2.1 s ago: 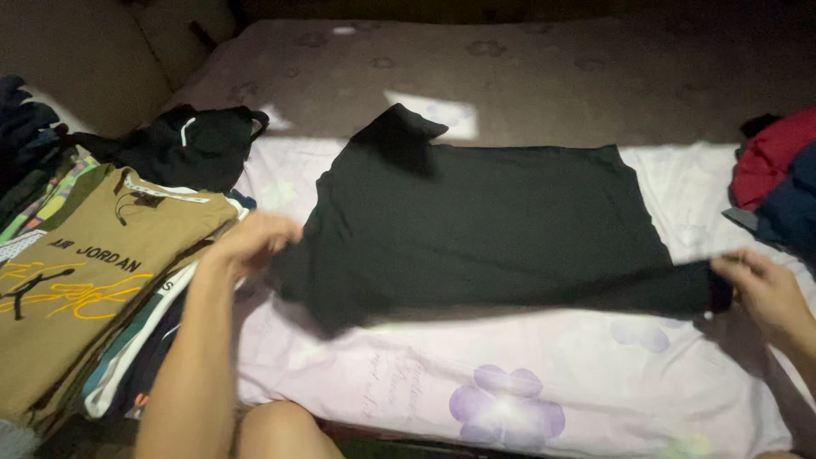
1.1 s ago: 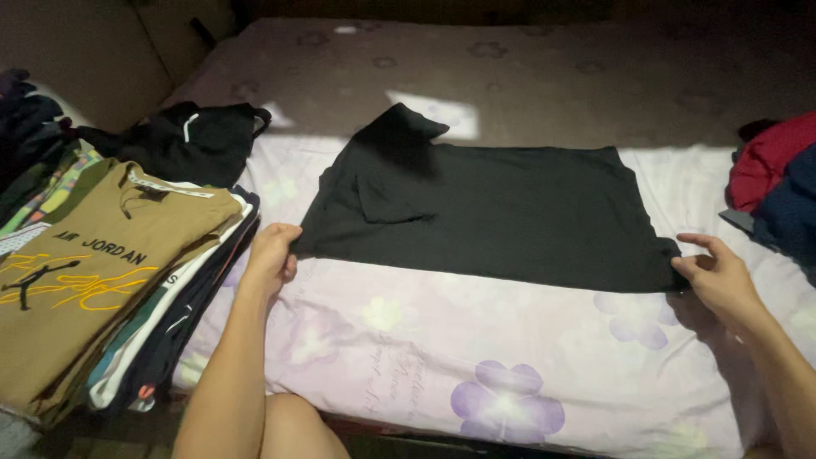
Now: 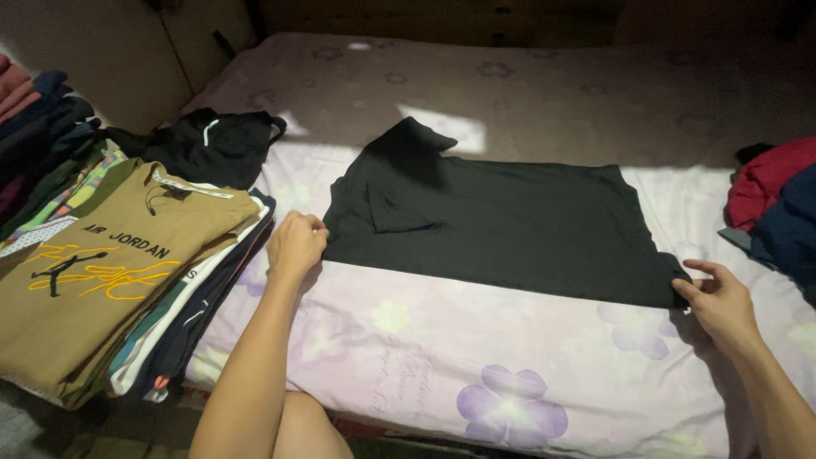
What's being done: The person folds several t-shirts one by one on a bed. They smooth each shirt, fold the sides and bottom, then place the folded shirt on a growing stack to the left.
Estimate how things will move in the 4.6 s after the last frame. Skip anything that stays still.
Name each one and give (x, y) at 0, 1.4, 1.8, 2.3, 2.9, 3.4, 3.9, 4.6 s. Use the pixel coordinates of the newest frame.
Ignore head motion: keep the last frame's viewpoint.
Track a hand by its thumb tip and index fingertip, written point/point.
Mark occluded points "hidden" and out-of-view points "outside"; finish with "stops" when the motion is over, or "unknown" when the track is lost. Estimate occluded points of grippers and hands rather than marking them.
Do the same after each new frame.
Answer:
black t-shirt with white lettering: (491, 227) (490, 270) (487, 270) (486, 264) (488, 266) (490, 274) (496, 288) (503, 295)
left hand: (326, 233)/(323, 229) (285, 295)/(268, 281) (369, 275)/(367, 269) (382, 243)/(389, 235) (374, 251)/(360, 234) (359, 194)/(349, 185) (374, 174)/(368, 166) (321, 203)/(319, 203)
right hand: (677, 282)/(685, 264) (701, 340)/(706, 302) (612, 337)/(621, 304) (610, 339)/(618, 305) (615, 321)/(639, 296) (629, 235)/(656, 227) (634, 216)/(639, 202) (677, 272)/(683, 266)

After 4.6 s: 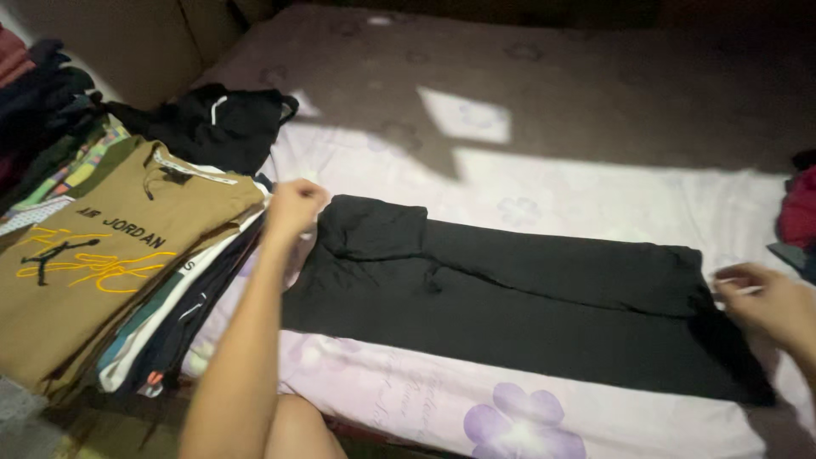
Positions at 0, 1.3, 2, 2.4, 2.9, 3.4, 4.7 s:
black t-shirt with white lettering: (516, 300) (513, 292) (454, 291) (415, 276) (387, 270) (380, 277) outside
left hand: (324, 192)/(322, 191) (338, 298)/(336, 294) (330, 266)/(332, 263) (288, 268)/(290, 267) (297, 270)/(294, 271) (305, 253)/(306, 248) outside
right hand: (711, 284)/(718, 278) (685, 306)/(721, 314) (582, 244)/(586, 230) (366, 261)/(380, 240) (313, 244)/(336, 231) (332, 280)/(342, 250) outside

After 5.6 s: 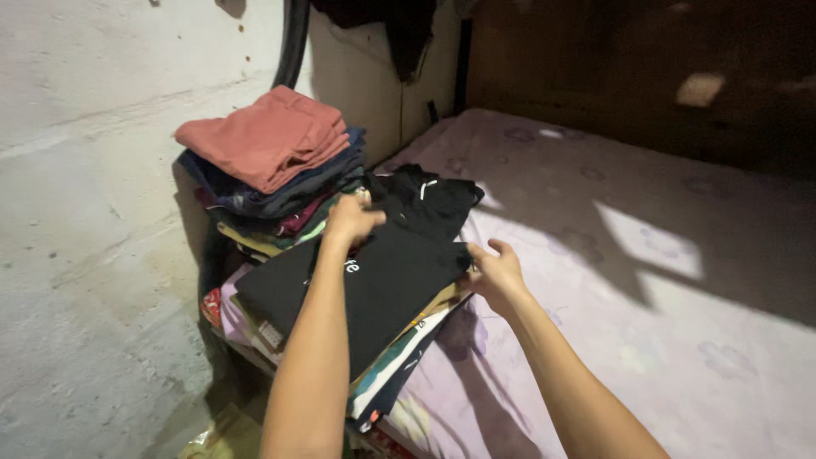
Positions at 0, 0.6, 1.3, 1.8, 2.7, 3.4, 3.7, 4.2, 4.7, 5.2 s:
black t-shirt with white lettering: (363, 287) (325, 271) stops
navy t-shirt with alien print: hidden hidden outside outside outside outside outside (811, 398) outside outside
left hand: (386, 216)/(372, 197) (511, 276)/(498, 263) outside/(815, 389) outside outside (554, 167)/(548, 150) (632, 227)/(655, 197) (545, 143)/(538, 123) (547, 108)/(549, 129) (552, 339)/(570, 325)
right hand: (472, 243)/(487, 242) (592, 305)/(587, 297) outside outside outside outside outside outside outside outside

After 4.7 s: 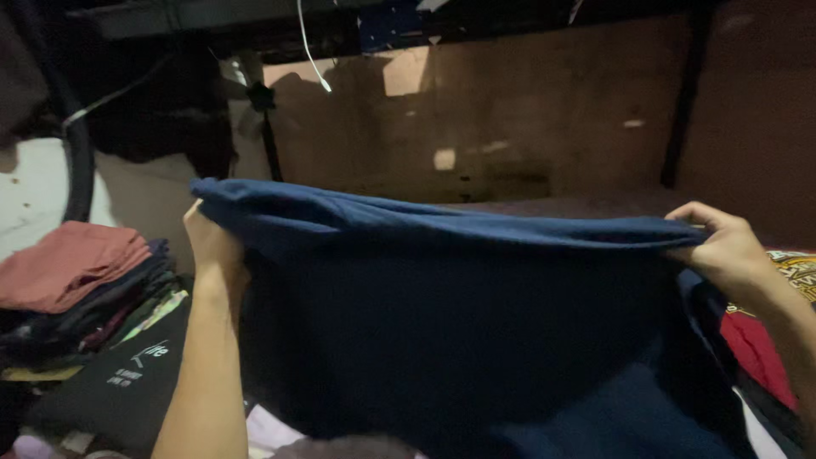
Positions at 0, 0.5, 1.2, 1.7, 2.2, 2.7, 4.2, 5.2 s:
navy t-shirt with alien print: (472, 325) (491, 419) (483, 349) (486, 351) (487, 354) (487, 350) (480, 359) (478, 348)
left hand: (233, 195)/(242, 205) (343, 347)/(356, 332) (358, 328)/(331, 333) (324, 390)/(316, 384) (347, 412)/(338, 391) (400, 420)/(397, 411) (342, 359)/(329, 362) (325, 396)/(327, 391)
right hand: (662, 251)/(660, 238) (622, 370)/(611, 362) (595, 351)/(628, 342) (648, 372)/(669, 375) (654, 385)/(674, 387) (659, 386)/(679, 392) (596, 363)/(611, 351) (388, 443)/(389, 413)

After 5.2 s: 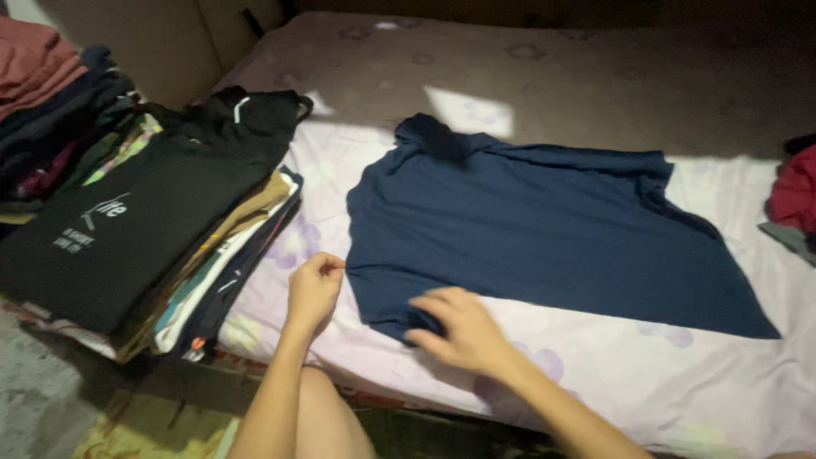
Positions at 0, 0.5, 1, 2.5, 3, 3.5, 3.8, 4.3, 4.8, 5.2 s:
navy t-shirt with alien print: (523, 229) (533, 226) (533, 235) (523, 214) (526, 211) (520, 261) (522, 269) (518, 272) (462, 268) (481, 270)
left hand: (338, 271)/(341, 265) (326, 222)/(327, 224) (348, 203)/(341, 196) (357, 170)/(357, 172) (370, 198)/(363, 199) (316, 282)/(308, 290) (314, 268)/(302, 276) (459, 211)/(448, 211) (617, 178)/(607, 161) (634, 174)/(625, 165)
right hand: (412, 337)/(415, 303) (409, 274)/(410, 279) (385, 341)/(386, 335) (742, 228)/(731, 239) (718, 262)/(735, 235) (738, 314)/(729, 290) (716, 283)/(737, 279) (701, 282)/(721, 286) (702, 307)/(717, 299) (715, 309)/(732, 318)

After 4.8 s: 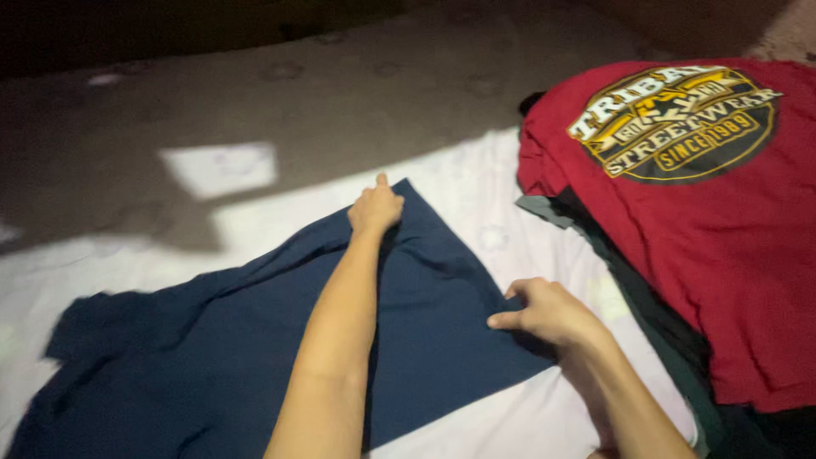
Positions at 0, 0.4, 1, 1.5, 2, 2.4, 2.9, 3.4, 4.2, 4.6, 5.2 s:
navy t-shirt with alien print: (281, 351) (300, 345) (290, 338) (352, 330) (345, 309) (332, 319) (326, 312) (348, 307) (347, 311) (353, 300) (341, 303)
left hand: (396, 198)/(383, 181) (412, 186)/(404, 178) (394, 177)/(393, 162) (89, 357)/(91, 341) (45, 433)/(34, 430) outside/(37, 442) (60, 439)/(53, 417) (43, 390)/(39, 397) outside outside outside
right hand: (495, 324)/(510, 301) (503, 328)/(521, 325) (509, 315)/(526, 314) (508, 285)/(532, 273) (246, 408)/(263, 369) outside/(197, 382) (258, 408)/(267, 350) (502, 318)/(506, 297) (526, 280)/(528, 262) (538, 281)/(540, 258) (538, 286)/(545, 261)

